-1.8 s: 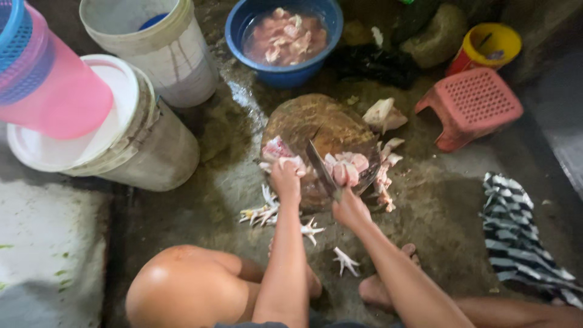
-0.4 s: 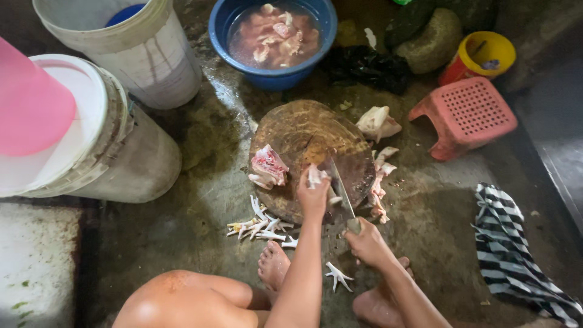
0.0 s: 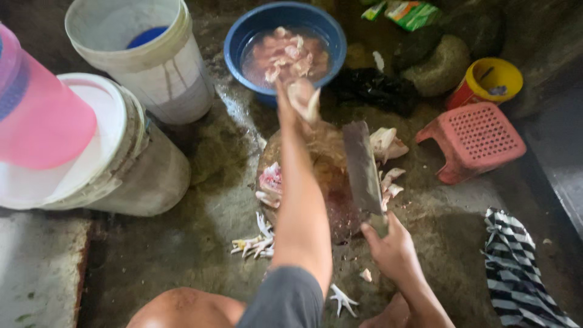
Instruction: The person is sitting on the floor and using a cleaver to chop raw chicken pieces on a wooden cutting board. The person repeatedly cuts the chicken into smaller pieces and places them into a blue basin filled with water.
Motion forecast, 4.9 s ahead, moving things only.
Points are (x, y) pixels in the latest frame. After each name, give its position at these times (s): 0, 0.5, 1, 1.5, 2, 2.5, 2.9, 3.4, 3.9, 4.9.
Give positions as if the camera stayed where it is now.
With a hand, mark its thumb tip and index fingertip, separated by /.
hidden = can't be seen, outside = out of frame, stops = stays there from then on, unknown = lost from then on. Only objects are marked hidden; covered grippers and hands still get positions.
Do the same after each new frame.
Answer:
steel cleaver: (363, 169) (332, 232) (415, 223) (381, 222) (374, 220) (355, 192) (365, 182) (358, 203) (392, 151) (362, 207)
raw chicken portion with wing: (271, 185) (288, 184) (353, 214) (352, 209) (353, 211) (352, 204) (341, 208) (347, 213) (350, 205) (342, 213)
left hand: (276, 83)/(294, 81) (283, 160)/(261, 173) (374, 240)/(368, 211) (357, 213)/(325, 204) (352, 209)/(341, 208) (340, 197)/(340, 200) (323, 199)/(315, 205) (335, 198)/(329, 191) (337, 197)/(332, 201) (337, 209)/(330, 211)
right hand: (366, 227)/(375, 222) (352, 268)/(355, 263) (401, 256)/(404, 260) (386, 264)/(400, 249) (385, 264)/(400, 243) (369, 227)/(378, 223) (370, 214)/(371, 214) (362, 240)/(376, 231) (380, 218)/(387, 211) (374, 256)/(385, 250)

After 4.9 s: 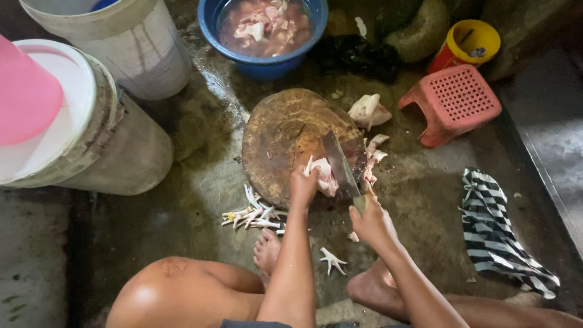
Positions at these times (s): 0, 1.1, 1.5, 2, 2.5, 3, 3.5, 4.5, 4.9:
steel cleaver: (341, 167) (335, 112) (324, 163) (361, 96) (352, 98) (349, 138) (354, 155) (310, 164) (316, 143)
left hand: (317, 172)/(311, 176) (306, 171)/(306, 171) (312, 176)/(305, 172) (310, 176)/(304, 176) (310, 174)/(304, 181) (309, 178)/(305, 176) (305, 181)/(298, 180) (310, 173)/(307, 166) (294, 177)/(291, 181)
right hand: (353, 211)/(363, 205) (340, 153)/(350, 146) (337, 197)/(348, 185) (344, 179)/(353, 175) (352, 179)/(359, 169) (353, 181)/(366, 168) (352, 195)/(364, 186) (335, 196)/(337, 188) (323, 169)/(325, 165)

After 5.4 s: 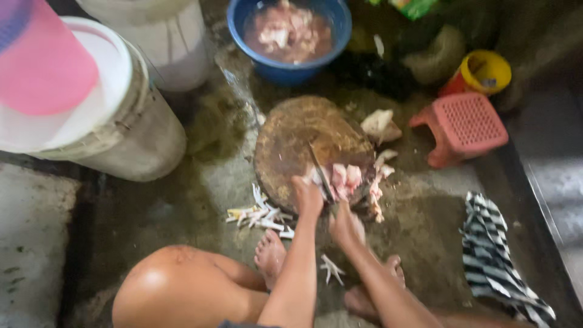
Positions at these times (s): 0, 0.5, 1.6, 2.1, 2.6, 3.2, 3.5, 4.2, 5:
steel cleaver: (322, 171) (345, 101) (336, 207) (326, 194) (326, 159) (315, 184) (324, 142) (328, 215) (320, 194)
raw chicken portion with wing: (335, 179) (323, 181) (333, 182) (336, 183) (320, 185) (329, 186) (317, 184) (323, 188) (326, 179)
left hand: (313, 179)/(305, 180) (303, 184)/(300, 185) (299, 177)/(297, 177) (301, 176)/(299, 178) (285, 181)/(276, 182) (286, 180)/(277, 179) (283, 181)/(275, 180) (241, 195)/(240, 193) (270, 159)/(273, 153)
right hand: (329, 210)/(343, 191) (344, 177)/(353, 165) (348, 243)/(355, 234) (350, 229)/(355, 218) (330, 193)/(330, 195) (327, 213)/(334, 205) (333, 198)/(343, 184) (350, 251)/(358, 243) (334, 228)/(342, 218)

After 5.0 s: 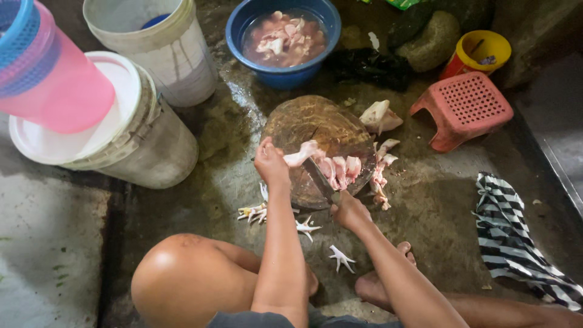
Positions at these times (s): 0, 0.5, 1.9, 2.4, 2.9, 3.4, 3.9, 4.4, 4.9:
steel cleaver: (319, 179) (374, 161) (410, 177) (410, 180) (405, 184) (426, 170) (404, 173) (371, 186) (385, 166)
raw chicken portion with wing: (323, 164) (332, 165) outside hidden hidden hidden hidden hidden hidden
large pale chicken portion: (380, 118) (380, 118) (380, 118) (378, 126) (354, 146) (330, 160) (331, 162) (300, 157) (299, 159)
left hand: (269, 147)/(271, 142) (326, 161)/(311, 158) (356, 17)/(338, 14) (379, 106)/(371, 106) (356, 134)/(355, 133) (336, 154)/(324, 140) (336, 156)/(321, 128) (302, 154)/(297, 148) (309, 153)/(312, 146)
right hand: (334, 209)/(341, 200) (378, 201)/(390, 197) (398, 210)/(403, 216) (417, 208)/(417, 215) (416, 202)/(410, 206) (417, 216)/(413, 218) (396, 222)/(400, 227) (374, 223)/(379, 225) (381, 199)/(384, 202)

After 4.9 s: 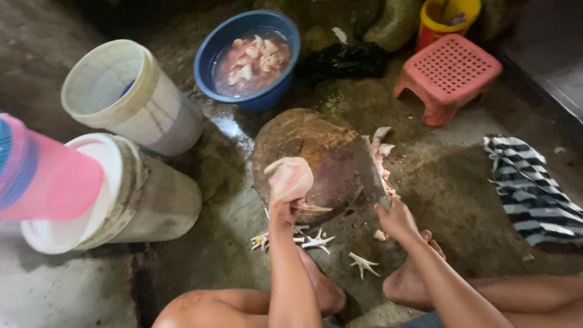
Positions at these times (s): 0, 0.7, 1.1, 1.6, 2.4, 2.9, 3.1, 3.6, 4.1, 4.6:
steel cleaver: (371, 169) (358, 182) (346, 178) (343, 173) (332, 163) (331, 144) (322, 129) (330, 158) (343, 157) (386, 152)
large pale chicken portion: (291, 181) (322, 178) (324, 175) (323, 173) (324, 173) (320, 172) (323, 172) (301, 179) (279, 175) (280, 177)
small pink chicken slice: hidden hidden hidden hidden hidden hidden hidden (341, 165) (341, 165) (334, 146)
left hand: (291, 180)/(294, 171) (326, 179)/(299, 171) (333, 177)/(299, 171) (333, 177)/(299, 171) (335, 177)/(301, 172) (329, 177)/(297, 173) (329, 176)/(299, 173) (306, 181)/(283, 182) (291, 166)/(250, 162) (334, 134)/(330, 139)
right hand: (375, 206)/(381, 206) (368, 214)/(379, 210) (361, 214)/(372, 205) (361, 208)/(369, 198) (353, 197)/(359, 188) (345, 178)/(352, 171) (339, 179)/(349, 169) (348, 195)/(358, 187) (347, 185)/(358, 177) (383, 198)/(386, 200)

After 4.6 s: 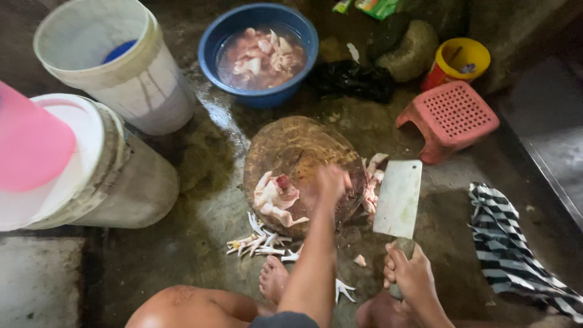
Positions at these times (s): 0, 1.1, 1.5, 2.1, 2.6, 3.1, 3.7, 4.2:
steel cleaver: (398, 199) (342, 225) (333, 233) (292, 174) (360, 216) (342, 211) (333, 219) (335, 221)
large pale chicken portion: (277, 197) (318, 208) (323, 206) (313, 194) (310, 195) (308, 185) (313, 180) (312, 186)
left hand: (341, 165)/(335, 169) (311, 212)/(295, 194) (316, 215)/(310, 210) (309, 202)/(303, 194) (306, 187)/(303, 172) (306, 203)/(303, 181) (297, 193)/(303, 183) (303, 204)/(303, 186)
right hand: (387, 244)/(389, 247) (355, 271)/(367, 256) (354, 279)/(363, 265) (309, 209)/(319, 193) (360, 259)/(365, 258) (352, 258)/(364, 249) (346, 255)/(357, 242) (350, 259)/(363, 245)

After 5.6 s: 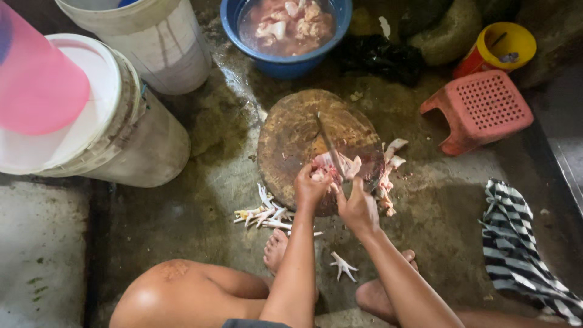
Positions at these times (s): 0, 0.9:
steel cleaver: (330, 146) (335, 162)

